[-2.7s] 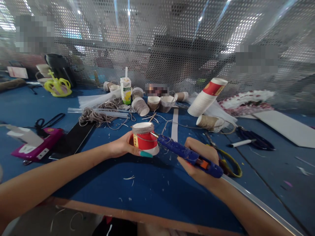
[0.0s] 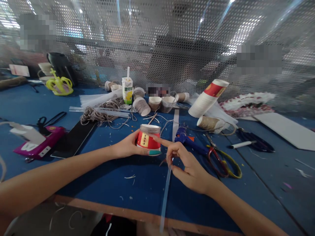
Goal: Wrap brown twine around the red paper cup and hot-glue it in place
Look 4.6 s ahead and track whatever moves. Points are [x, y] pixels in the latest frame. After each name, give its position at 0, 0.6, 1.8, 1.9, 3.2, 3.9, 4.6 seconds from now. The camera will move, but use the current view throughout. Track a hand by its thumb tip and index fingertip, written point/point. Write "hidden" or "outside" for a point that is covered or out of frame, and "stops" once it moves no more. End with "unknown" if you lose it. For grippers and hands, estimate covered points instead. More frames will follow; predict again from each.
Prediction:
left hand: [154, 154]/[152, 135] [148, 151]/[153, 135] [150, 158]/[154, 138] [150, 156]/[153, 138] [147, 145]/[152, 133] [146, 157]/[153, 136] [142, 159]/[155, 137]
right hand: [173, 164]/[170, 160] [178, 162]/[178, 163] [176, 163]/[170, 166] [178, 160]/[173, 164] [177, 156]/[175, 158] [172, 166]/[163, 167] [176, 163]/[180, 155]

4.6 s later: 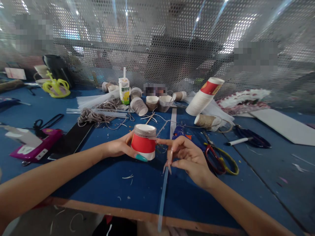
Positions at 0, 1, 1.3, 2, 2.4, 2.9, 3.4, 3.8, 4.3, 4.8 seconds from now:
red paper cup wrapped with twine: [144, 142] [141, 137] [142, 136] [141, 136] [131, 122] [133, 124] [118, 114] [132, 131] [147, 158] [144, 150]
blue hot glue gun: [182, 134] [182, 134] [181, 135] [185, 132] [195, 122] [208, 112] [202, 116] [197, 119] [175, 130] [180, 128]
left hand: [139, 158]/[151, 136] [141, 152]/[147, 133] [142, 150]/[147, 130] [132, 142]/[149, 132] [121, 128]/[143, 125] [124, 130]/[136, 121] [112, 121]/[134, 112] [124, 138]/[143, 118] [135, 170]/[159, 144] [134, 153]/[152, 141]
right hand: [172, 161]/[175, 153] [182, 138]/[190, 127] [181, 139]/[190, 132] [186, 138]/[192, 128] [191, 127]/[194, 120] [203, 114]/[195, 120] unknown

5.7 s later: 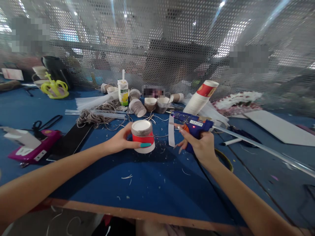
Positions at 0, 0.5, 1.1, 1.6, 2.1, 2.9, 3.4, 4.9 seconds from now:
blue hot glue gun: [193, 125] [187, 132] [181, 146] [177, 148] [175, 150] [178, 150] [181, 148] [176, 138]
left hand: [143, 145]/[146, 130] [135, 131]/[145, 132] [142, 148]/[149, 134] [142, 151]/[150, 136] [144, 153]/[150, 138] [141, 151]/[150, 135] [139, 148]/[148, 131] [144, 145]/[143, 126]
right hand: [177, 128]/[178, 131] [172, 134]/[174, 137] [165, 149]/[167, 148] [166, 149]/[170, 154] [167, 152]/[171, 158] [170, 151]/[175, 157] [172, 148]/[179, 155] [172, 142]/[175, 126]

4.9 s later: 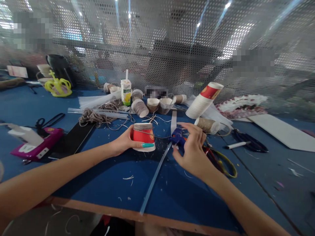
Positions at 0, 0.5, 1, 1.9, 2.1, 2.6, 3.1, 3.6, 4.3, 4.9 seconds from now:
red paper cup wrapped with twine: [144, 136] [145, 141] [146, 141] [146, 143] [146, 145] [145, 147] [145, 145] [141, 141] [142, 143] [142, 143]
left hand: [147, 146]/[145, 127] [147, 150]/[146, 131] [148, 153]/[147, 132] [144, 153]/[152, 134] [142, 154]/[153, 136] [139, 154]/[153, 138] [135, 150]/[152, 142] [131, 144]/[148, 139] [136, 152]/[149, 139] [135, 152]/[150, 138]
right hand: [175, 144]/[179, 128] [173, 166]/[162, 165] [169, 166]/[161, 166] [170, 166]/[162, 165] [171, 169]/[163, 168] [173, 169]/[167, 170] [179, 166]/[177, 159] [177, 170]/[173, 161] [167, 176]/[163, 171] [175, 166]/[174, 163]

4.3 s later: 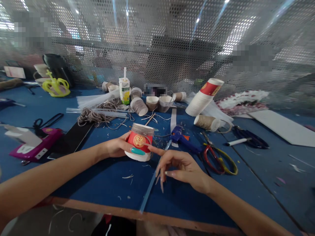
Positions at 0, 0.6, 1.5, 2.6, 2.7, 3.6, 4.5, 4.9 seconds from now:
red paper cup wrapped with twine: [140, 142] [141, 142] [138, 137] [140, 134] [142, 135] [144, 139] stops
blue hot glue gun: [182, 138] [182, 138] [181, 138] [194, 141] [192, 148] [176, 160] [178, 159] [181, 159]
left hand: [134, 151]/[148, 138] [134, 151]/[149, 136] [137, 145]/[147, 135] [140, 142]/[147, 130] [141, 142]/[148, 131] [149, 155]/[150, 136] [147, 153]/[150, 138] [145, 151]/[149, 141]
right hand: [166, 174]/[162, 170] [175, 164]/[173, 162] [181, 145]/[186, 136] [174, 144]/[181, 157] [172, 147]/[180, 156] [169, 157]/[177, 161] [171, 156]/[183, 162] [173, 155]/[185, 161]

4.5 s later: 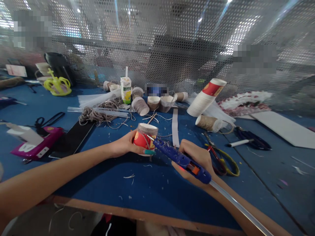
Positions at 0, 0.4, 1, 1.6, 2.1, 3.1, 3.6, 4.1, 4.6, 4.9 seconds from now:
red paper cup wrapped with twine: [146, 138] [145, 137] [144, 136] [143, 135] [142, 132] [147, 137] stops
blue hot glue gun: [182, 160] [184, 160] [186, 157] [186, 154] [184, 135] [185, 138] stops
left hand: [149, 153]/[152, 138] [147, 151]/[151, 141] [145, 148]/[152, 134] [144, 148]/[152, 134] [145, 142]/[146, 129] [151, 153]/[147, 131] [150, 155]/[148, 131] [146, 155]/[150, 131] stops
right hand: [173, 156]/[185, 163] [175, 156]/[187, 161] [177, 153]/[190, 161] [178, 151]/[190, 159] [176, 141]/[188, 135] [170, 167]/[165, 157] [171, 167]/[168, 160] [175, 161]/[174, 154] [177, 155]/[180, 153] [172, 164]/[170, 157]

